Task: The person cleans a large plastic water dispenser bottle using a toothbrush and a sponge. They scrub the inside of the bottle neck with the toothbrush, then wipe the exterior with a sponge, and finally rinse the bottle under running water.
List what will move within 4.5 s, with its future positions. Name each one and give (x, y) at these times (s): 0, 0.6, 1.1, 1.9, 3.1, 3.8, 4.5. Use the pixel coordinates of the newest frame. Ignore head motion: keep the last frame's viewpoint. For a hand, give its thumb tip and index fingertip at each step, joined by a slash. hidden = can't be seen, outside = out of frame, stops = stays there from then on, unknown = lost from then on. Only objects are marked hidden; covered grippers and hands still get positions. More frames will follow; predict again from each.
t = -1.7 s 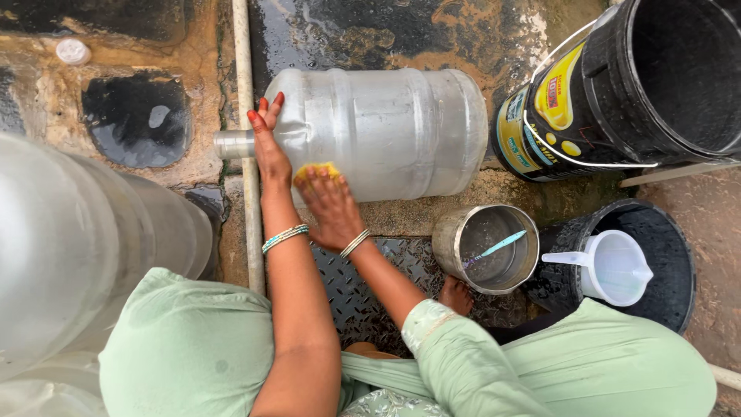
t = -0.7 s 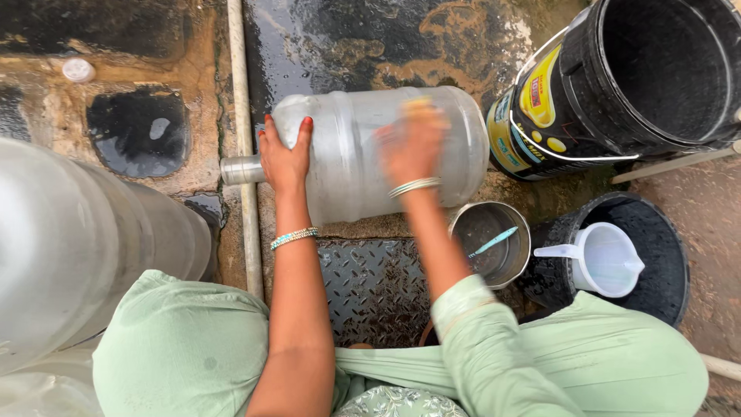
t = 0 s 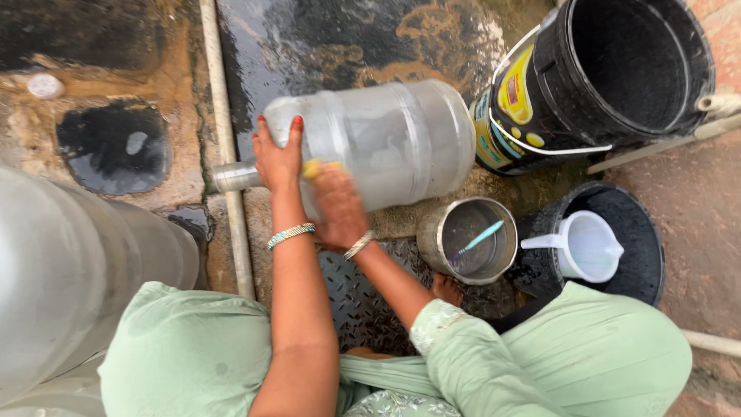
large clear plastic water bottle: (361, 148) (364, 141) (362, 164) (361, 159) (374, 75) (374, 153) (383, 96)
small yellow sponge: (314, 170) (314, 159) (314, 148) (393, 175) (425, 278) stops
left hand: (300, 122)/(258, 118) (280, 147)/(258, 145) (286, 134)/(254, 128) (284, 130)/(253, 123) (100, 67)/(106, 45) (123, 105)/(125, 97) (121, 91)/(129, 80)
right hand: (322, 203)/(330, 169) (487, 126)/(478, 130) (312, 181)/(315, 144) (356, 209)/(382, 176) (602, 115)/(553, 78) (563, 173)/(539, 161) (663, 181)/(646, 181)

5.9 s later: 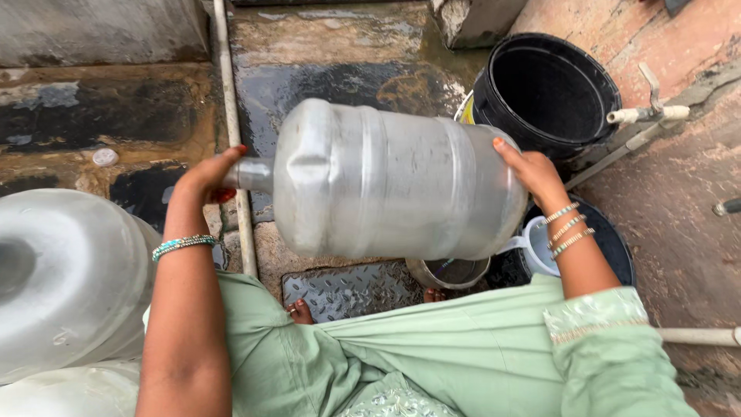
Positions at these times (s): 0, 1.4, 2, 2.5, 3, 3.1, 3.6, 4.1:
large clear plastic water bottle: (391, 185) (434, 82) (372, 159) (412, 76) (392, 119) (416, 72) (394, 118) (421, 70)
left hand: (241, 142)/(245, 162) (157, 87)/(162, 95) (205, 120)/(201, 136) (144, 87)/(164, 105) (212, 123)/(204, 126) (169, 113)/(158, 101) (192, 107)/(214, 143) (143, 92)/(128, 86)
right hand: (500, 142)/(513, 173) (625, 114)/(616, 78) (488, 135)/(501, 147) (575, 114)/(551, 91) (530, 126)/(533, 116) (604, 121)/(602, 86) (567, 116)/(536, 104) (641, 124)/(626, 79)

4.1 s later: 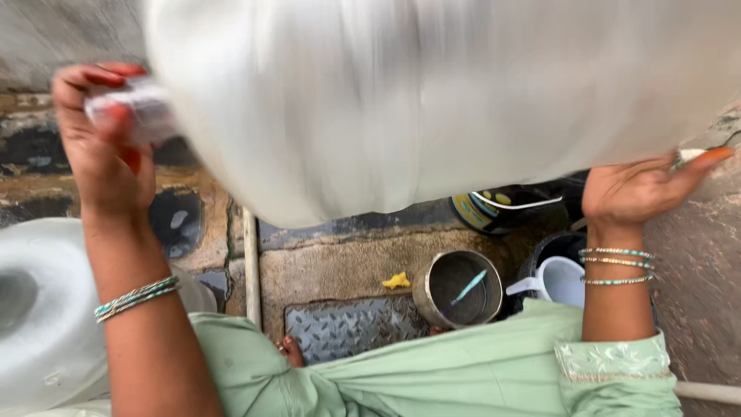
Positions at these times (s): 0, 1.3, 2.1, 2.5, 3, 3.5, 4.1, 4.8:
large clear plastic water bottle: (423, 95) (405, 104) (416, 134) (383, 205) (394, 137) (390, 203) (413, 120) (429, 91)
left hand: (129, 113)/(114, 106) (141, 96)/(158, 113) (130, 85)/(127, 94) (218, 139)/(224, 176) (103, 118)/(123, 113) (227, 143)/(236, 166) (139, 102)/(148, 123) (162, 109)/(153, 101)
right hand: (663, 157)/(646, 107) (606, 137)/(581, 104) (647, 132)/(621, 90) (515, 164)/(507, 170) (627, 147)/(593, 117) (515, 156)/(502, 167) (603, 136)/(588, 109) (653, 131)/(649, 108)

